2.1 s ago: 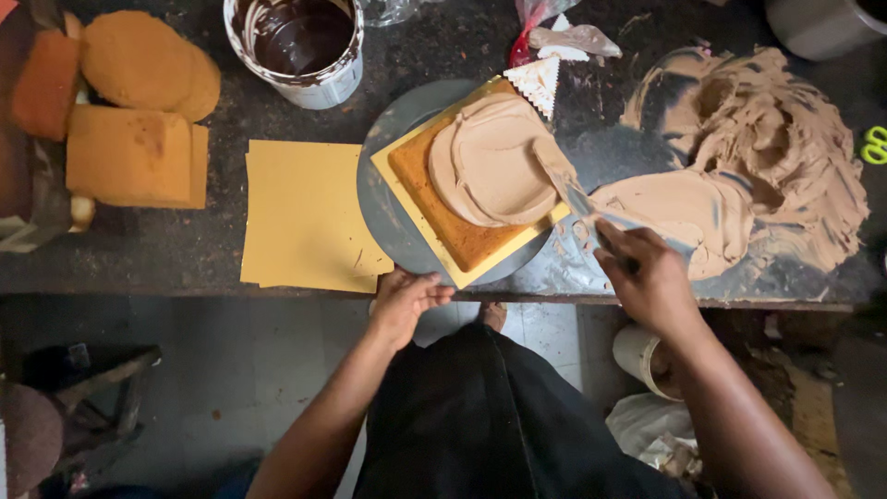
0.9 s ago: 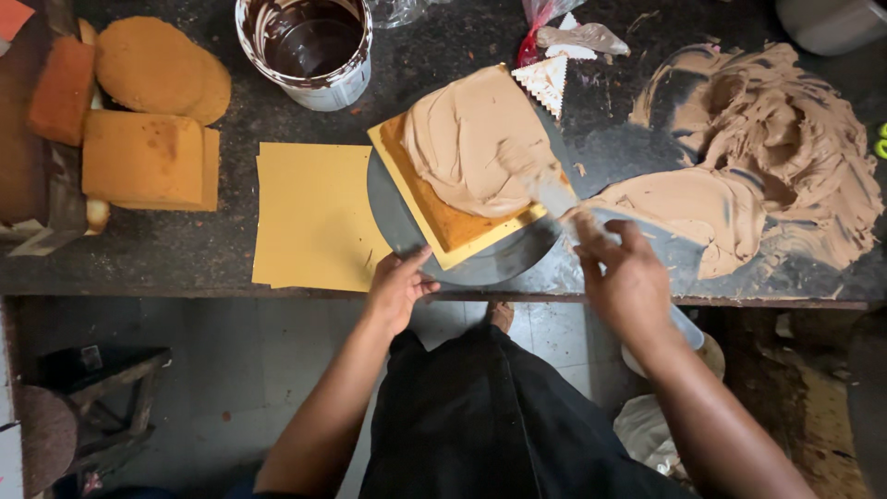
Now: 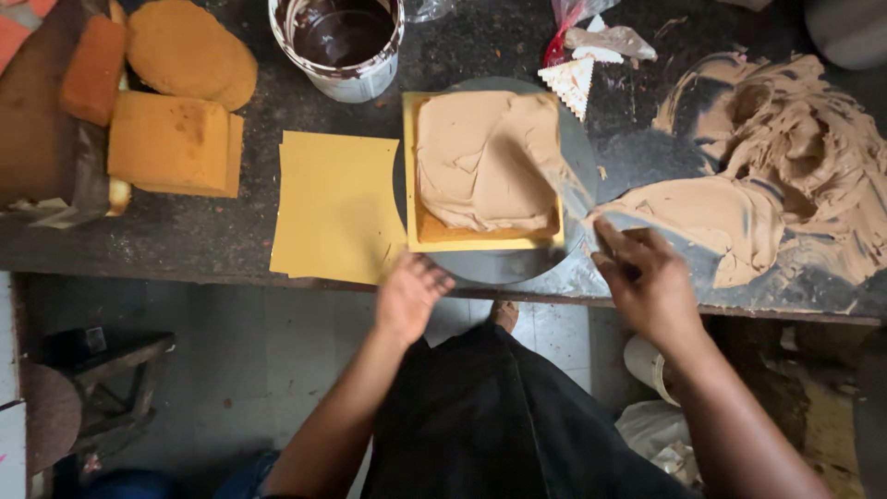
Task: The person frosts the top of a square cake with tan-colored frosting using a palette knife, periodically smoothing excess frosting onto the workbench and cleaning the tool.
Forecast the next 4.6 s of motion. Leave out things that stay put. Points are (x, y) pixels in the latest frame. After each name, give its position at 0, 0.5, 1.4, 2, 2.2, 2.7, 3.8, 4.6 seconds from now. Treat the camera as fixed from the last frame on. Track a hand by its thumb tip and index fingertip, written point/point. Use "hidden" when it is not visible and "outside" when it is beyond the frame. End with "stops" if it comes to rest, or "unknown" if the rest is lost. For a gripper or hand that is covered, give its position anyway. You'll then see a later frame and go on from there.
metal palette knife with black handle: (582, 208) (540, 240) (584, 243) (527, 268) (561, 255) (603, 223) (605, 179) (522, 242)
square frosted cake on gold board: (486, 169) (483, 180) (482, 188) (501, 193) (496, 192) (508, 183) (504, 156) (494, 161)
left hand: (417, 255)/(428, 254) (462, 270)/(467, 270) (400, 267)/(407, 261) (465, 286)/(469, 285) (479, 289)/(484, 289) (396, 256)/(413, 253) (418, 267)/(425, 254) (490, 263)/(491, 264)
right hand: (598, 259)/(601, 224) (562, 283)/(556, 251) (601, 295)/(602, 259) (555, 315)/(548, 278) (584, 282)/(575, 263) (616, 275)/(619, 241) (618, 228)/(625, 199) (548, 282)/(540, 247)

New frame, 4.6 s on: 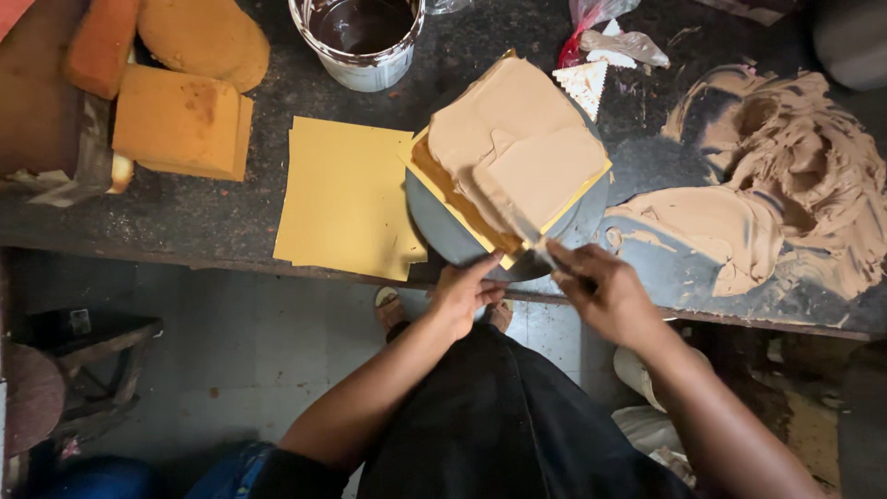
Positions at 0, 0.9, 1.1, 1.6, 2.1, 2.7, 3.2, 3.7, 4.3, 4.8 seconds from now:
metal palette knife with black handle: (534, 238) (578, 232) (487, 274) (676, 331) (694, 293) outside (731, 256) (693, 209) (698, 232) (657, 304)
square frosted cake on gold board: (509, 155) (497, 175) (504, 175) (484, 177) stops
round grey cake turntable: (506, 177) (507, 184) (510, 178) (487, 171) stops
left hand: (498, 259)/(498, 260) (436, 272)/(445, 259) (446, 283)/(455, 271) (611, 350)/(613, 357) (645, 314)/(625, 341) (783, 391)/(737, 361) (694, 305)/(660, 301) (664, 266)/(638, 272) (639, 267)/(623, 306) (656, 320)/(632, 308)
right hand: (558, 279)/(552, 244) (590, 281)/(593, 244) (524, 309)/(513, 275) (698, 290)/(694, 282) (702, 311)/(698, 293) outside (713, 317)/(717, 287) (825, 315)/(741, 243) (656, 262)/(656, 231) outside

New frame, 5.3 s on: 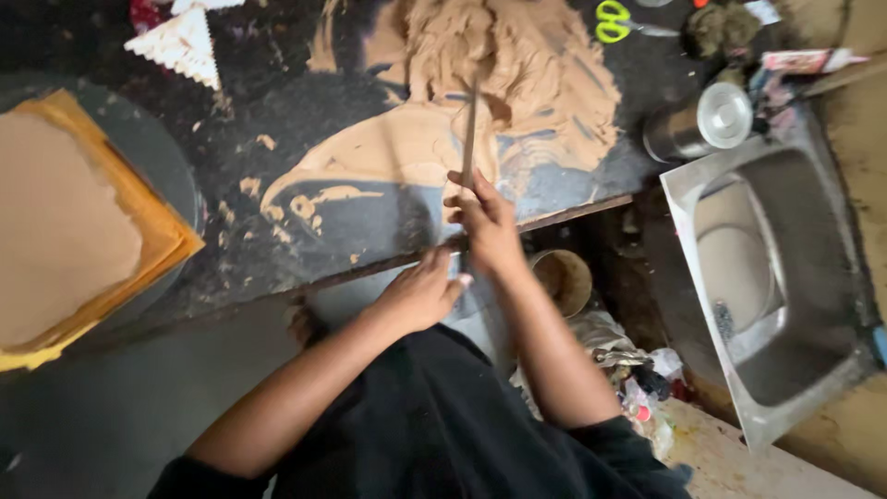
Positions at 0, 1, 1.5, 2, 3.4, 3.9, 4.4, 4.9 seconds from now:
metal palette knife with black handle: (467, 164) (436, 150) (390, 270) (482, 187) (412, 227) (503, 187) (351, 203) (382, 218)
left hand: (458, 278)/(442, 260) (340, 297)/(327, 253) (295, 307)/(303, 281) (298, 311)/(309, 287) (323, 288)/(331, 271) (315, 271)/(325, 253) (319, 250)/(332, 233) (317, 251)/(327, 229)
right hand: (463, 200)/(460, 171) (446, 177)/(446, 148) (393, 267)/(384, 250) (472, 221)/(478, 220) (459, 256)/(457, 243) (488, 218)/(489, 224) (394, 229)/(404, 219) (410, 235)/(397, 222)

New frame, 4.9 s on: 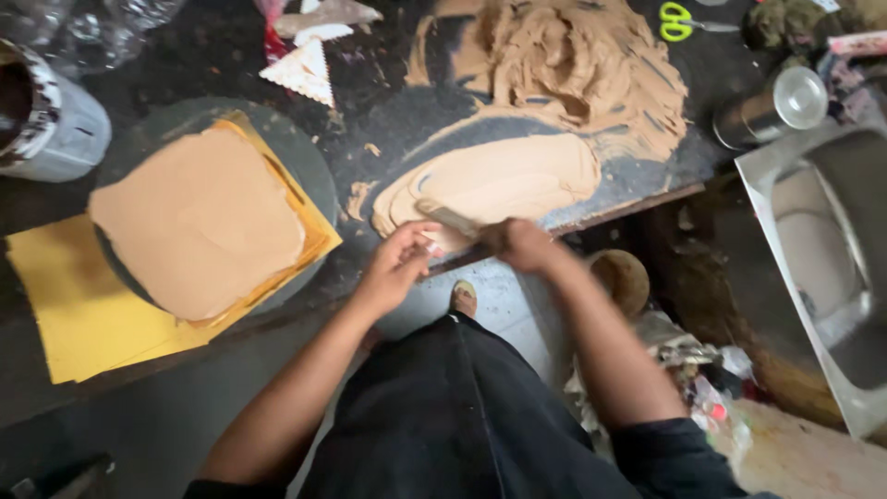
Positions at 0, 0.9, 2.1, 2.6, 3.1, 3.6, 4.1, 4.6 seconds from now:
metal palette knife with black handle: (468, 229) (512, 193) (521, 217) (506, 268) (642, 185) (530, 165) (565, 238) (545, 208)
square frosted cake on gold board: (208, 225) (208, 225) (208, 225) (208, 225) (208, 225) (208, 225) (208, 225) (203, 204)
round grey cake turntable: (216, 211) (216, 211) (216, 211) (216, 211) (216, 211) (216, 211) (216, 211) (231, 191)
left hand: (431, 252)/(439, 232) (385, 279)/(389, 259) (372, 296)/(380, 278) (448, 277)/(452, 262) (590, 256)/(562, 226) (520, 245)/(498, 240) (399, 227)/(365, 216) (295, 272)/(237, 275)
right hand: (495, 245)/(482, 233) (526, 219)/(532, 208) (532, 244)/(532, 253) (517, 271)/(512, 284) (641, 151)/(633, 148) (555, 209)/(548, 182) (589, 259)/(586, 252) (556, 222)/(553, 228)

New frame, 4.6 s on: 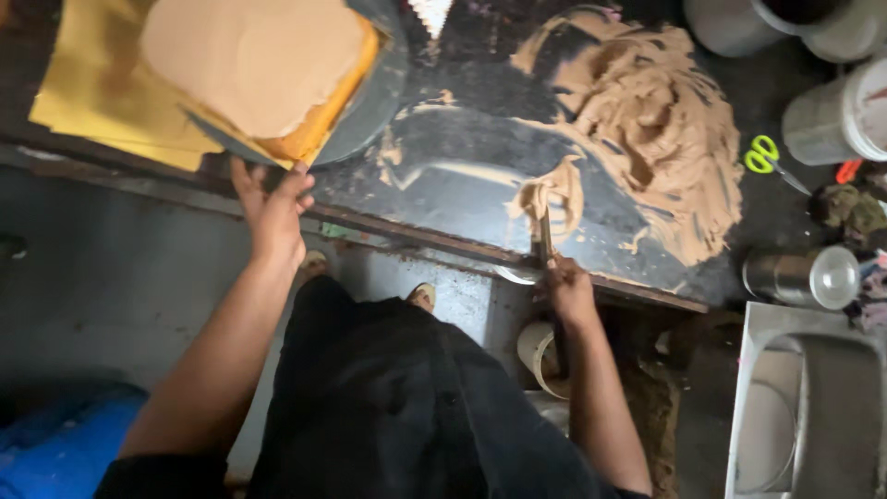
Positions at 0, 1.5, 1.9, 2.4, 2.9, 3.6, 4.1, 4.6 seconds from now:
metal palette knife with black handle: (546, 247) outside outside (138, 32) outside (546, 245) (483, 226) (274, 140)
square frosted cake on gold board: (261, 58) outside outside outside outside (262, 56) (214, 19) outside
round grey cake turntable: (288, 67) (165, 42) (165, 42) (165, 42) (199, 42) (294, 72) (249, 50) (185, 18)
left hand: (302, 175)/(246, 149) (233, 164)/(204, 101) (235, 164)/(205, 99) (238, 165)/(212, 100) (240, 178)/(203, 112) (233, 172)/(180, 102) (231, 163)/(164, 102) (247, 171)/(195, 94)
right hand: (549, 264)/(544, 268) outside outside (154, 18)/(157, 6) (379, 4)/(389, 2) (560, 258)/(564, 263) (499, 231)/(488, 229) (287, 178)/(284, 162)

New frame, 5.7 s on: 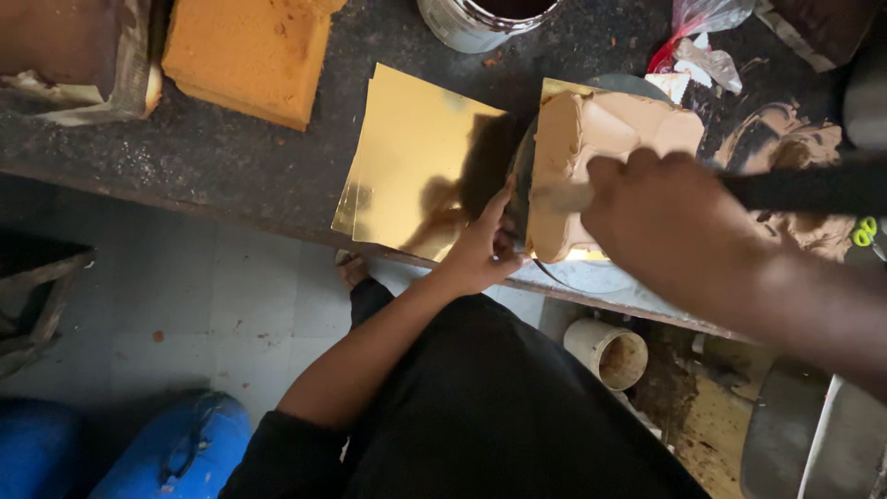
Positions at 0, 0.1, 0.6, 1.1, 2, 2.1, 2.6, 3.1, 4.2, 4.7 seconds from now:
metal palette knife with black handle: (582, 197) (583, 160) (587, 103) (599, 58) (581, 139) (576, 166) (580, 175) (577, 239) (597, 112) (592, 80)
right hand: (661, 248)/(639, 212) (665, 198)/(657, 185) (664, 131)/(656, 120) (660, 57)/(668, 36) (658, 171)/(639, 161) (648, 184)/(632, 175) (654, 215)/(635, 199) (629, 272)/(607, 252) (649, 148)/(637, 156) (650, 90)/(646, 75)

